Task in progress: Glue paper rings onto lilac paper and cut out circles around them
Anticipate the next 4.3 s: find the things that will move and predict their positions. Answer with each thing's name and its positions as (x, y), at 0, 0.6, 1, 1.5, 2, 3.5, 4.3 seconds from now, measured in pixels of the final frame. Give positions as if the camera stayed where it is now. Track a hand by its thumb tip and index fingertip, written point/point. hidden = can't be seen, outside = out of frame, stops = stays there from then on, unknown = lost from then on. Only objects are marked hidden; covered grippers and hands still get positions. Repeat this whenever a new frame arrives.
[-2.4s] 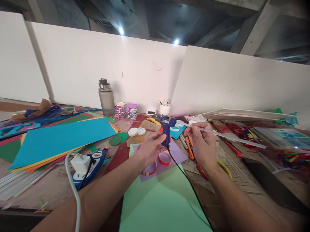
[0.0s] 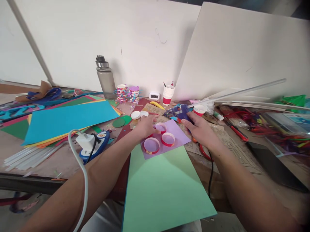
blue hot glue gun: (182, 112) (172, 123) (173, 124) (170, 123) (172, 124) (168, 124) (166, 124)
long translucent glue stick: (237, 92) (208, 100) (203, 99) (202, 99) (202, 100) (199, 105) (200, 108)
right hand: (181, 119)/(181, 120) (175, 128)/(173, 123) (178, 129)/(177, 127) (175, 128)/(174, 124) (176, 129)/(176, 126) (173, 129)/(172, 123) (169, 130)/(168, 126)

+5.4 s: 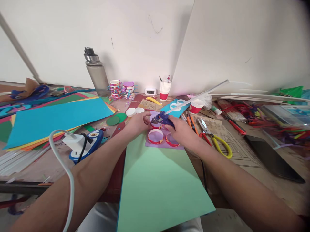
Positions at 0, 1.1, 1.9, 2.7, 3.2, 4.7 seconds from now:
blue hot glue gun: (162, 119) (166, 119) (170, 119) (171, 119) (172, 120) (168, 123)
long translucent glue stick: (198, 96) (202, 97) (206, 93) (205, 91) (205, 87) (216, 83)
left hand: (152, 128)/(154, 116) (159, 129)/(157, 116) (159, 129)/(154, 116) (151, 119)/(152, 112) (145, 124)/(147, 120) (160, 140)/(162, 117)
right hand: (166, 125)/(165, 122) (170, 124)/(169, 119) (173, 124)/(172, 120) (175, 125)/(175, 121) (176, 126)/(175, 123) (171, 130)/(169, 124)

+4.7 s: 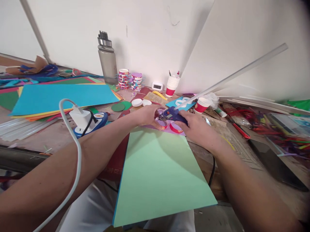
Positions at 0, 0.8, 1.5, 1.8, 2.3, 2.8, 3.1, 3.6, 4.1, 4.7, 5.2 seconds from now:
long translucent glue stick: (230, 76) (229, 72) (229, 72) (226, 75) (232, 74) (236, 74) (237, 76) (228, 72) (227, 78) (219, 76) (227, 74)
left hand: (163, 130)/(167, 110) (162, 130)/(166, 110) (163, 130)/(167, 110) (163, 130)/(167, 110) (166, 129)/(166, 110) (168, 129)/(167, 113) (169, 128)/(168, 114) (169, 129)/(165, 114) (174, 104)/(171, 100) (184, 109)/(181, 109) (163, 118)/(165, 110)
right hand: (176, 121)/(174, 116) (179, 122)/(177, 116) (181, 122)/(178, 119) (178, 122)/(177, 120) (182, 121)/(179, 118) (183, 120)/(182, 117) (182, 120)/(179, 118) (185, 121)/(182, 119) (182, 120)/(180, 117) (181, 120)/(178, 116) (180, 118)/(178, 115)

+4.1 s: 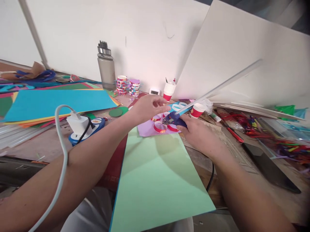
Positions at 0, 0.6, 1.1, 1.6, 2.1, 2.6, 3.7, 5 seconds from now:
long translucent glue stick: (219, 86) (212, 84) (219, 83) (212, 91) stops
left hand: (171, 110)/(169, 106) (181, 115)/(178, 115) (161, 124)/(162, 115) unknown

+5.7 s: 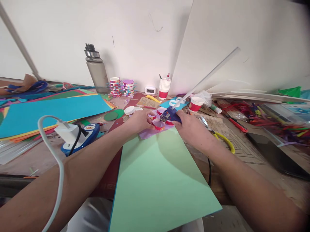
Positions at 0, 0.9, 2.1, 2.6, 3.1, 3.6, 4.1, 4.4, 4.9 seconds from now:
blue hot glue gun: (170, 115) (169, 117) (175, 112) (174, 113) (176, 112) (176, 113) (179, 108) (180, 105) (197, 92)
long translucent glue stick: (206, 77) (202, 80) (212, 72) (206, 74) (209, 73) (205, 75) (220, 70) (233, 68) (250, 92)
left hand: (155, 130)/(155, 118) (152, 119)/(154, 109) (147, 107)/(147, 110) (141, 105)/(141, 105) (139, 107)/(135, 107) unknown
right hand: (175, 122)/(175, 120) (176, 121)/(174, 119) (179, 118)/(179, 118) (179, 119)/(179, 118) (180, 117)/(180, 117) (181, 118)/(181, 115) (181, 115)/(181, 112) (182, 112)/(181, 111) (193, 95)/(197, 101)

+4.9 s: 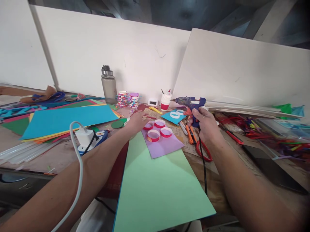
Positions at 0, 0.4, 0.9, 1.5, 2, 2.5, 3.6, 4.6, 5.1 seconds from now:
blue hot glue gun: (193, 106) (193, 107) (185, 107) (175, 106) (170, 109) (169, 111) (218, 121) (217, 129) (218, 130)
long translucent glue stick: (235, 108) (229, 116) (221, 118) (211, 121) (219, 118) (218, 119) (262, 133) (252, 137) (253, 138)
left hand: (150, 119)/(149, 115) (150, 119)/(151, 118) (150, 119)/(152, 118) (174, 126)/(171, 131) (176, 129)/(170, 130) (177, 131)/(170, 133) (172, 130)/(169, 137) (173, 136)/(168, 142) (173, 136)/(168, 142)

